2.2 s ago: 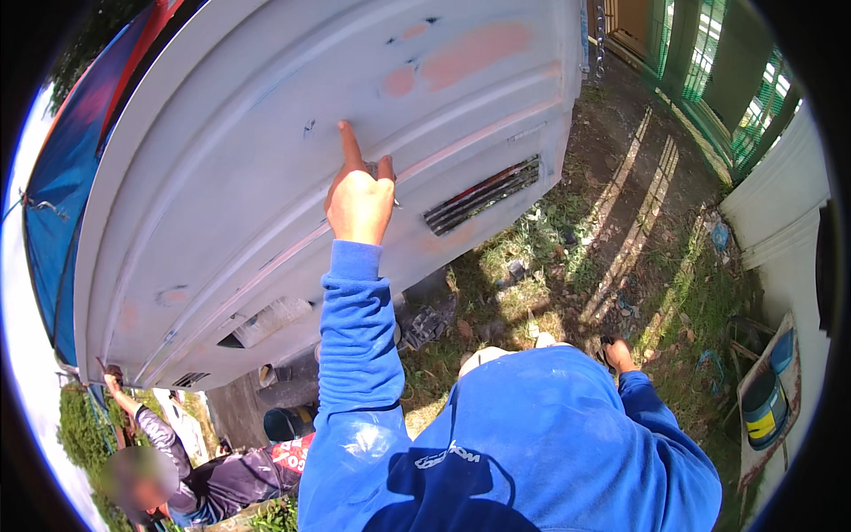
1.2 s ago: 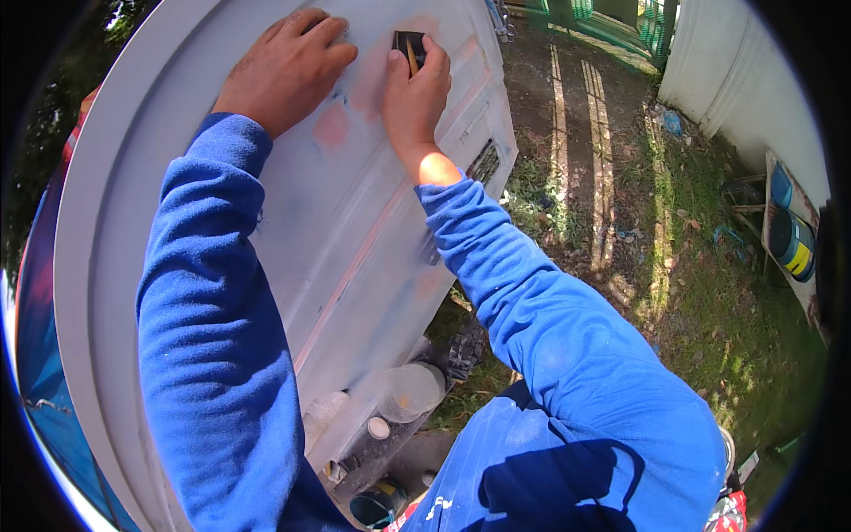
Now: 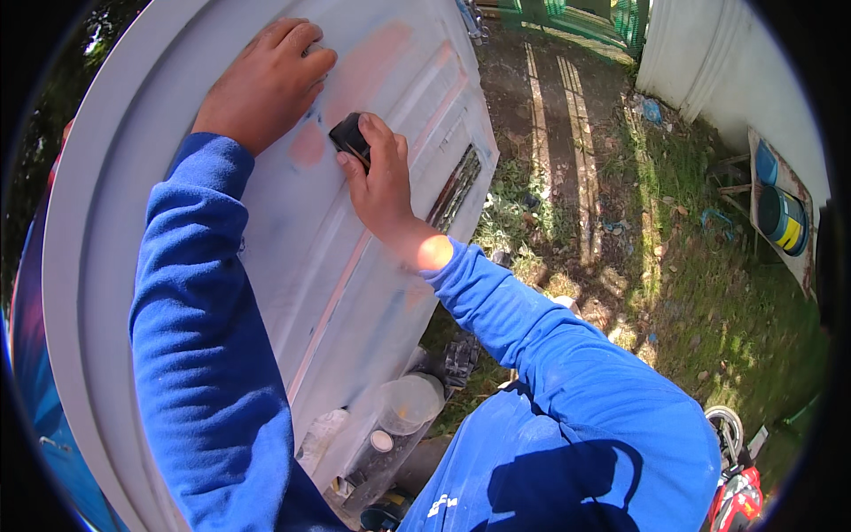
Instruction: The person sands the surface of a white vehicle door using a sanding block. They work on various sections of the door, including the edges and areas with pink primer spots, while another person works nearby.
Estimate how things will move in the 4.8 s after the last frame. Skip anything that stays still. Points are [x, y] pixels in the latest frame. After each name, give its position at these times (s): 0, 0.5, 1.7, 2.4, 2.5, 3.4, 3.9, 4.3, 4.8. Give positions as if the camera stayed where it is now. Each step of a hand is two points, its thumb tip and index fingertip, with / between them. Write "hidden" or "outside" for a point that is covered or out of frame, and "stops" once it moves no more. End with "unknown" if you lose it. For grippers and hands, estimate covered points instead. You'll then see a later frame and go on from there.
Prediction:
black sanding block with sandpaper: [351, 137] [395, 18] [364, 39] [397, 21] [342, 92] [394, 14] [357, 71] [387, 65] [646, 249]
left hand: [308, 77]/[322, 55] [313, 54]/[322, 41] [279, 82]/[278, 67] [288, 69]/[291, 56] [291, 71]/[294, 59] [294, 63]/[295, 53] [302, 74]/[300, 60] [299, 61]/[317, 31] [425, 55]/[428, 50]
right hand: [342, 153]/[364, 119] [382, 29]/[407, 6] [350, 56]/[379, 23] [388, 35]/[413, 8] [338, 120]/[353, 80] [384, 26]/outside [348, 92]/[372, 53] [380, 81]/[400, 47] [647, 255]/[648, 240]

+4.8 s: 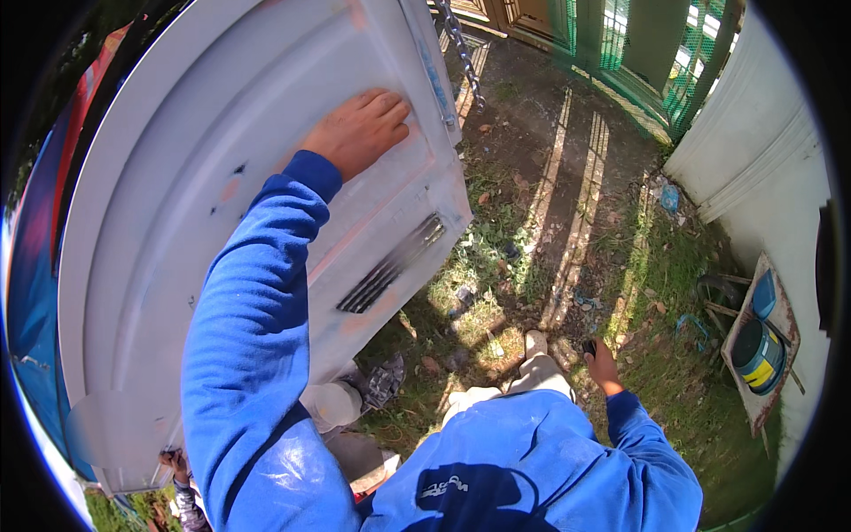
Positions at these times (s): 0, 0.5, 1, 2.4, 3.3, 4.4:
black sanding block with sandpaper: [589, 348] [544, 307] [466, 341] [473, 316] [475, 351] [572, 418]
small crumpled gray rag: hidden hidden [450, 330] [451, 328] [462, 321] [352, 403]
left hand: [385, 133]/[390, 127] [378, 303]/[382, 284] [457, 358]/[443, 341] [455, 343]/[460, 337] [464, 354]/[466, 349] [356, 397]/[356, 398]
right hand: [586, 355]/[595, 340] [546, 296]/[538, 285] [460, 329]/[459, 330] [486, 326]/[473, 295] [473, 324]/[459, 312] [570, 414]/[576, 412]

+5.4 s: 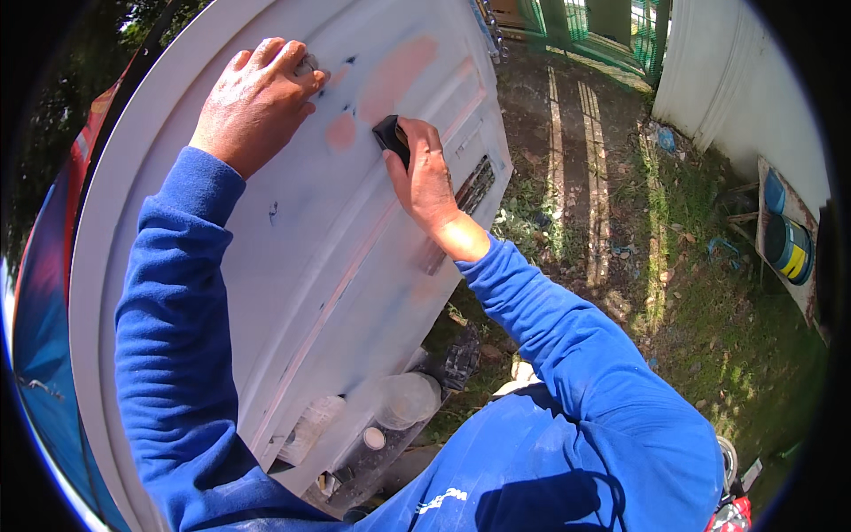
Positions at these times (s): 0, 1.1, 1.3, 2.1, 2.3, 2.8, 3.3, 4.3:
black sanding block with sandpaper: [391, 137] [392, 126] [385, 134] [408, 122] [407, 120] [384, 127] [384, 123] [394, 120]
small crumpled gray rag: [304, 65] hidden hidden hidden hidden hidden [342, 71] [344, 78]
left hand: [302, 100]/[318, 70] [319, 107]/[321, 92] [316, 109]/[319, 93] [315, 107]/[322, 92] [315, 106]/[324, 90] [315, 107]/[325, 90] [317, 100]/[329, 81] [321, 103]/[334, 84]
right hand: [393, 156]/[403, 124] [393, 145]/[398, 118] [385, 151]/[394, 124] [389, 136]/[407, 117] [385, 143]/[404, 122] [376, 139]/[389, 113] [384, 142]/[383, 111] [390, 138]/[391, 103]

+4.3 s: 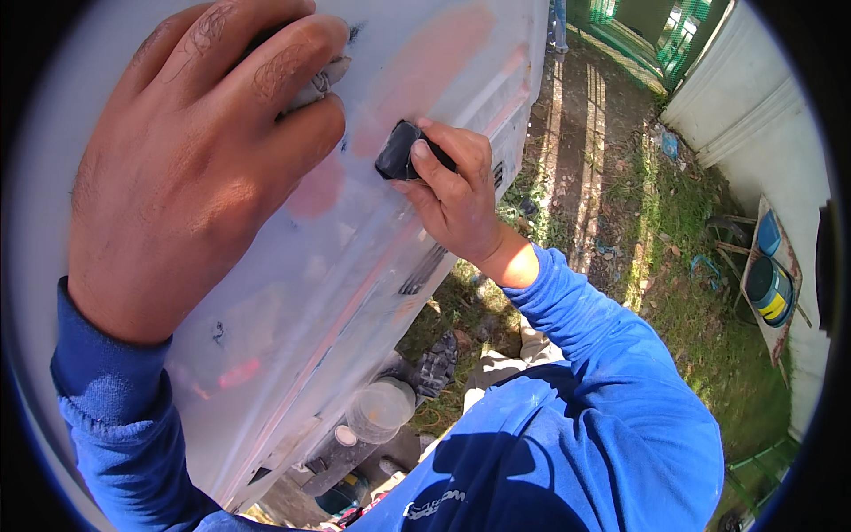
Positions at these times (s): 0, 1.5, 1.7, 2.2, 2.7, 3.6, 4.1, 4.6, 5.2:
black sanding block with sandpaper: [403, 152] [429, 135] [418, 149] [406, 166] [380, 183] [435, 133] [396, 175] [469, 78] [607, 247]
small crumpled gray rag: [316, 82] [298, 79] [298, 81] [302, 77] [298, 81] [294, 81] [296, 90] [311, 76] [311, 176]
left hand: [267, 136]/[292, 102] [254, 133]/[282, 101] [255, 135]/[283, 102] [252, 132]/[280, 100] [250, 133]/[277, 102] [256, 132]/[279, 103] [259, 138]/[279, 107] [275, 123]/[348, 70] [308, 202]/[340, 147]
right hand: [390, 171]/[406, 129] [394, 169]/[428, 132] [392, 176]/[428, 140] [377, 203]/[406, 160] [370, 198]/[398, 160] [397, 157]/[438, 117] [404, 155]/[436, 118] [435, 86]/[473, 56] [602, 255]/[608, 235]

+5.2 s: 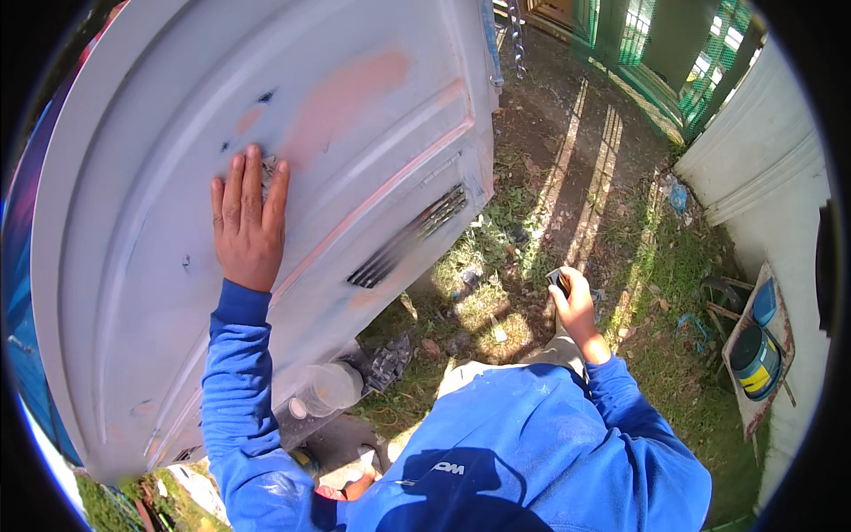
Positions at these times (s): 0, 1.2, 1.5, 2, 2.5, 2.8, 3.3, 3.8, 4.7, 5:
black sanding block with sandpaper: [558, 281] [479, 271] [480, 227] [400, 127] [402, 97] [389, 77] [392, 76] [425, 68] [408, 71] [453, 101]
small crumpled gray rag: [269, 173] hidden hidden [343, 51] hidden hidden hidden hidden hidden hidden
left hand: [268, 190]/[285, 157] [471, 265]/[470, 264] [466, 239]/[457, 238] [417, 119]/[376, 141] [413, 97]/[375, 100] [402, 68]/[356, 80] [418, 69]/[371, 83] [433, 67]/[398, 61] [421, 67]/[382, 67] [449, 94]/[420, 92]
right hand: [552, 288]/[562, 270] [510, 281]/[488, 241] [496, 239]/[476, 225] [392, 63]/[367, 73] [504, 69]/[490, 65] [633, 152]/[628, 153] [673, 207]/[672, 206] [640, 186]/[641, 185] stops

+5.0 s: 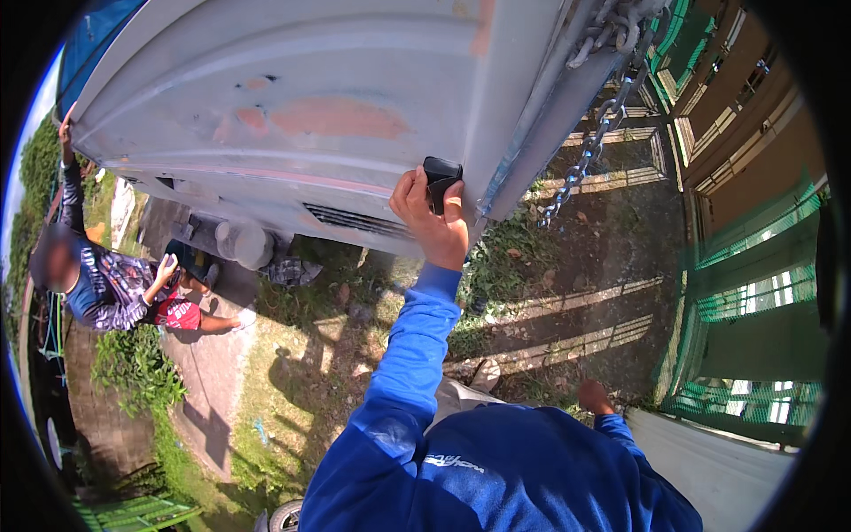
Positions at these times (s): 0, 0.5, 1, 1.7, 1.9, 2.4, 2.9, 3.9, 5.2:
black sanding block with sandpaper: [441, 182] [387, 149] [421, 177] [393, 167] [394, 167] [402, 163] [433, 165] [305, 124] [408, 205]
left hand: [453, 173]/[417, 151] [413, 155]/[375, 148] [418, 163]/[388, 159] [421, 168]/[389, 156] [422, 172]/[389, 158] [413, 164]/[381, 151] [431, 152]/[390, 145] [311, 118]/[305, 124] [410, 195]/[377, 179]
right hand: [579, 395]/[582, 395] [575, 398]/[579, 397] [583, 410]/[585, 406] [584, 394]/[587, 397] [586, 399]/[589, 403] [585, 394]/[589, 393] [591, 396]/[593, 394] [579, 388]/[581, 390] [532, 338]/[527, 328]

